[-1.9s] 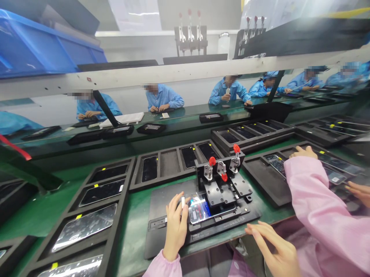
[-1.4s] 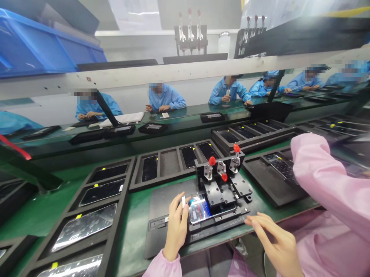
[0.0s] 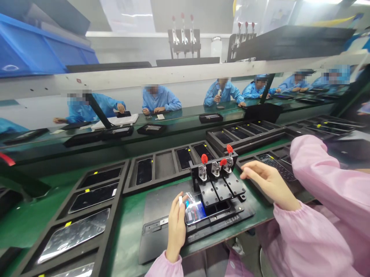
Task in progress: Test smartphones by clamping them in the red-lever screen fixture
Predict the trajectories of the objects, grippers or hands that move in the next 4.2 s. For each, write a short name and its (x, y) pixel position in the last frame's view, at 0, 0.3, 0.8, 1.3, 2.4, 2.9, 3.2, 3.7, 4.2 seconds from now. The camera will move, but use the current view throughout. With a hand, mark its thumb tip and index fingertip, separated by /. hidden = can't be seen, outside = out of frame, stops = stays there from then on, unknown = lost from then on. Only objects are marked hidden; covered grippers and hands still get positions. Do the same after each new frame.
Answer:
smartphone with film-covered screen: (199, 208) (201, 208) (215, 205) (219, 205) stops
black sliding phone holder: (203, 218) (205, 218) (218, 215) (222, 214) stops
red-handled clamp lever: (230, 149) (230, 149) (230, 148) (230, 149) (231, 173) stops
left hand: (183, 204)/(189, 196) (182, 203)/(186, 194) (189, 200)/(196, 192) (188, 198)/(195, 191) (192, 204)/(195, 198) (193, 204)/(200, 199) (195, 205)/(201, 197) (190, 203)/(193, 194) (187, 202)/(191, 194)
right hand: (245, 171)/(243, 170) (236, 149)/(234, 145) (235, 144)/(228, 142) (236, 142)/(228, 141) (231, 193)/(228, 178) (252, 213)/(247, 208) (253, 229)/(249, 224) (247, 233)/(244, 239) (245, 230)/(240, 235)

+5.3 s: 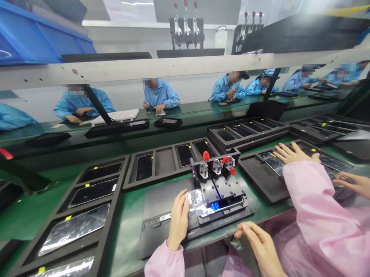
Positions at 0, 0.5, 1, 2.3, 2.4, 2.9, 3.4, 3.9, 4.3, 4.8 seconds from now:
smartphone with film-covered screen: (219, 202) (219, 202) (219, 202) (218, 202) (217, 202) (181, 212) (157, 220) (154, 223) stops
black sliding phone holder: (221, 211) (221, 211) (221, 211) (220, 211) (220, 211) (181, 221) (158, 230) stops
left hand: (187, 200)/(192, 194) (187, 200)/(192, 193) (188, 200)/(192, 193) (204, 225)/(197, 188) (203, 226)/(198, 189) (154, 238)/(159, 202) (133, 253)/(125, 215) (128, 232)/(121, 216) (123, 225)/(127, 213) (123, 226)/(126, 213)
right hand: (244, 227)/(238, 230) (242, 228)/(241, 237) (238, 233)/(248, 244) (261, 244)/(266, 247) (261, 250)/(265, 253) (243, 251)/(245, 250) unknown

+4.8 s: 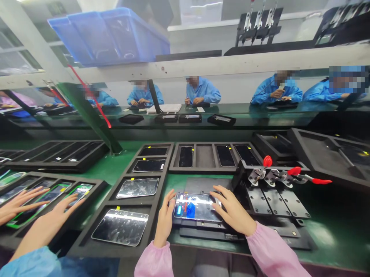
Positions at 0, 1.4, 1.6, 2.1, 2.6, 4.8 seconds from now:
smartphone with film-covered screen: (198, 207) (198, 207) (198, 207) (200, 207) (197, 200) (206, 156)
left hand: (173, 199)/(173, 190) (173, 200)/(173, 191) (173, 200)/(173, 190) (194, 227)/(201, 191) (187, 211)/(207, 179) (225, 153)/(232, 153)
right hand: (215, 206)/(210, 194) (217, 206)/(214, 191) (218, 205)/(214, 191) (230, 220)/(224, 210) (257, 209)/(251, 202) unknown

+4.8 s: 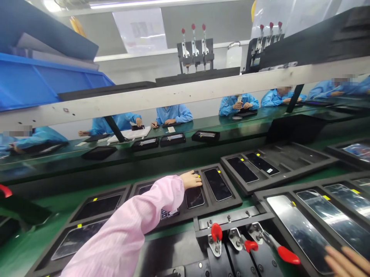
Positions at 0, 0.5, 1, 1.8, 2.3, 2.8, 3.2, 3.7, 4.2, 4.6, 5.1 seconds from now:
smartphone with yellow tab: (194, 194) (164, 193) outside outside outside outside outside outside outside outside outside
red-handled clamp lever: (288, 255) (288, 255) (288, 255) (288, 255) (288, 255) (288, 255) (288, 255) (288, 255) (274, 236) (264, 222) (266, 232)
red-handled clamp lever: (251, 245) (251, 245) (251, 245) (251, 245) (251, 245) (251, 245) (251, 245) (251, 245) (246, 237) (241, 233) (241, 233)
left hand: (193, 189)/(201, 186) (151, 198)/(170, 178) outside outside unknown

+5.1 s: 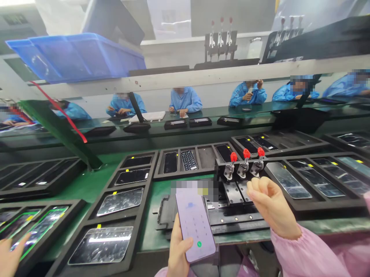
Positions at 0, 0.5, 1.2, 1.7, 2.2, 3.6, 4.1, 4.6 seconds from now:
left hand: (190, 236)/(185, 207) (190, 236)/(184, 207) (191, 245)/(183, 208) (191, 246)/(181, 208) (193, 245)/(184, 209) (203, 241)/(188, 212) (201, 249)/(191, 214) (195, 250)/(189, 212)
right hand: (250, 190)/(268, 198) (258, 214)/(258, 212) (232, 223)/(244, 233) (217, 223)/(217, 210) (207, 232)/(208, 200) (204, 224)/(211, 196) (205, 225)/(212, 196) (215, 239)/(216, 206)

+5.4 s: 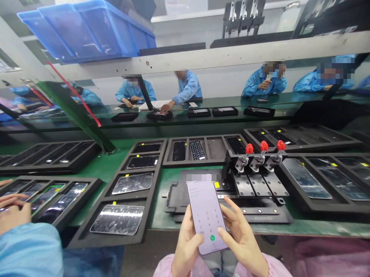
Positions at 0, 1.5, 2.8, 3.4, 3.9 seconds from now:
smartphone with yellow tab: (207, 215) (186, 202) (189, 196) stops
left hand: (205, 234)/(197, 198) (186, 222)/(177, 197) (173, 218)/(177, 217) (168, 206)/(166, 199) (162, 202)/(160, 195)
right hand: (223, 226)/(225, 198) (202, 233)/(207, 203) (210, 206)/(203, 180) (209, 204)/(209, 179) (216, 225)/(215, 208)

